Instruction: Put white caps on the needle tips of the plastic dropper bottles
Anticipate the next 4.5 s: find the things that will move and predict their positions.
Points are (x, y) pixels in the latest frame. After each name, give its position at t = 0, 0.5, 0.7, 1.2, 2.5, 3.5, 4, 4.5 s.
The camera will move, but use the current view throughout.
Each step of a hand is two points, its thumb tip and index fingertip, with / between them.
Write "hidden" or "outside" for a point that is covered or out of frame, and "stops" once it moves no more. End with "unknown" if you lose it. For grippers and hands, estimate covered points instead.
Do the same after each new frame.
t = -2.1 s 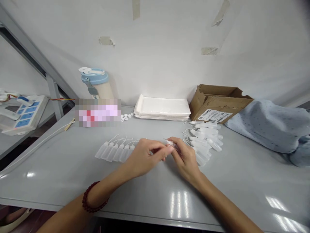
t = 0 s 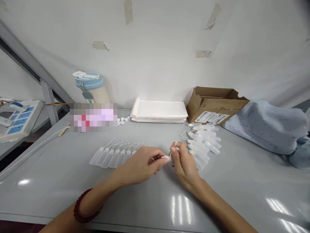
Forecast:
translucent plastic dropper bottle: (171, 159) (174, 162) (175, 160) (173, 152) (171, 153) (176, 154) (208, 128) (205, 130)
left hand: (167, 159)/(164, 168) (171, 164)/(167, 168) (171, 165)/(170, 166) (166, 156)/(169, 154) (164, 147)/(165, 149) (158, 149)/(160, 147) (124, 125)/(129, 120) (125, 126)/(131, 123)
right hand: (172, 148)/(171, 152) (174, 149)/(172, 155) (176, 149)/(173, 155) (170, 149)/(168, 153) (168, 146)/(163, 146) (174, 141)/(174, 151) (206, 130)/(210, 123) (201, 131)/(207, 124)

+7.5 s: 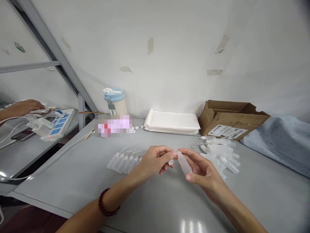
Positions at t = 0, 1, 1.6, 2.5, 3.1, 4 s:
translucent plastic dropper bottle: (184, 164) (180, 163) (184, 168) (178, 172) (180, 175) (183, 177)
small white cap: (171, 162) (175, 170) (175, 169) (176, 168) (178, 172) (181, 173)
left hand: (177, 151)/(178, 160) (181, 173)/(185, 156) (188, 187)/(191, 181) (179, 168)/(179, 158) (180, 169)/(178, 172) (182, 174)/(183, 176)
right hand: (186, 175)/(179, 151) (184, 164)/(181, 154) (186, 156)/(181, 163) (177, 167)/(176, 178) (178, 165)/(178, 182) (183, 162)/(188, 180)

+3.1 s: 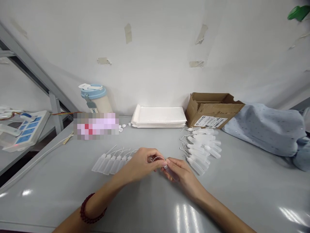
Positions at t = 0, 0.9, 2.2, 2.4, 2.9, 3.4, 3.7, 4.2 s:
translucent plastic dropper bottle: (169, 168) (172, 168) (171, 159) (169, 159) (169, 162) (170, 161) (170, 163) (175, 159)
small white cap: (165, 165) (169, 166) (165, 155) (164, 157) (165, 161) (165, 159) (166, 161) (170, 157)
left hand: (167, 162)/(165, 166) (169, 166)/(170, 168) (165, 156)/(164, 163) (165, 156)/(160, 167) (165, 159)/(161, 171) (165, 159)/(163, 167) (164, 162)/(167, 165) (165, 158)/(167, 161)
right hand: (165, 158)/(165, 175) (170, 155)/(175, 172) (170, 160)/(164, 157) (170, 161)/(163, 156) (171, 158)/(167, 167) (171, 158)/(168, 166) (169, 157)/(171, 168) (171, 153)/(177, 165)

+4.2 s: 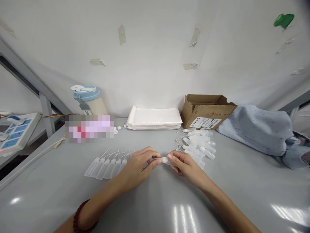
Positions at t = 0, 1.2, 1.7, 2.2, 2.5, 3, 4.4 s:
translucent plastic dropper bottle: (170, 161) (207, 140) hidden hidden hidden hidden hidden
translucent plastic dropper bottle: hidden (191, 169) (191, 169) (191, 169) (191, 169) (197, 170) (180, 153)
left hand: (160, 161)/(161, 163) (130, 134)/(133, 132) (132, 123)/(131, 118) (128, 131)/(128, 124) (124, 130)/(122, 124) (127, 131)/(125, 125) (127, 131)/(123, 124)
right hand: (166, 155)/(172, 167) (201, 135)/(199, 135) (194, 139)/(192, 138) (143, 168)/(142, 163) (137, 183)/(139, 168) (183, 164)/(183, 163) (123, 188)/(125, 162)

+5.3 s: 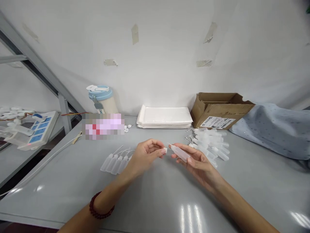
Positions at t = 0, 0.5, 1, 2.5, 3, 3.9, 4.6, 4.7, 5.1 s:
translucent plastic dropper bottle: (180, 153) (179, 151) (179, 154) (181, 170) stops
small white cap: (166, 150) (167, 150) (169, 153) (174, 163) stops
left hand: (166, 149)/(165, 147) (167, 149)/(165, 148) (169, 153)/(166, 150) (174, 162)/(174, 164) (172, 165)/(175, 166) (172, 167)/(177, 166) (174, 166)/(176, 166) (174, 165)/(176, 165) (173, 165)/(175, 167)
right hand: (186, 158)/(175, 146) (185, 152)/(175, 149) (178, 155)/(173, 158) (176, 161)/(176, 174) stops

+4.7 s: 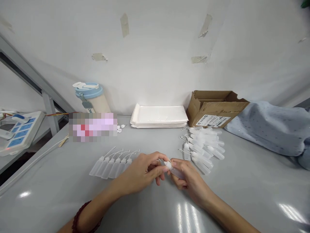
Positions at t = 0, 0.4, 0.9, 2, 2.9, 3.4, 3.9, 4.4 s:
translucent plastic dropper bottle: (176, 172) (175, 173) (175, 173) (171, 164) (171, 165) (171, 166) (183, 152) (203, 138)
small white cap: (168, 165) (167, 167) (166, 167) (165, 162) (166, 164) (165, 165) (173, 147) (195, 134)
left hand: (168, 167)/(171, 167) (167, 167)/(170, 170) (167, 170)/(169, 172) (162, 162)/(164, 164) (167, 168)/(162, 174) (167, 167)/(163, 173) (139, 142)/(140, 139) (126, 134)/(126, 130)
right hand: (170, 161)/(173, 176) (170, 163)/(172, 178) (169, 165)/(174, 177) (171, 156)/(177, 171) (170, 159)/(173, 174) (169, 159)/(179, 174) (179, 152)/(176, 151) (199, 140)/(198, 135)

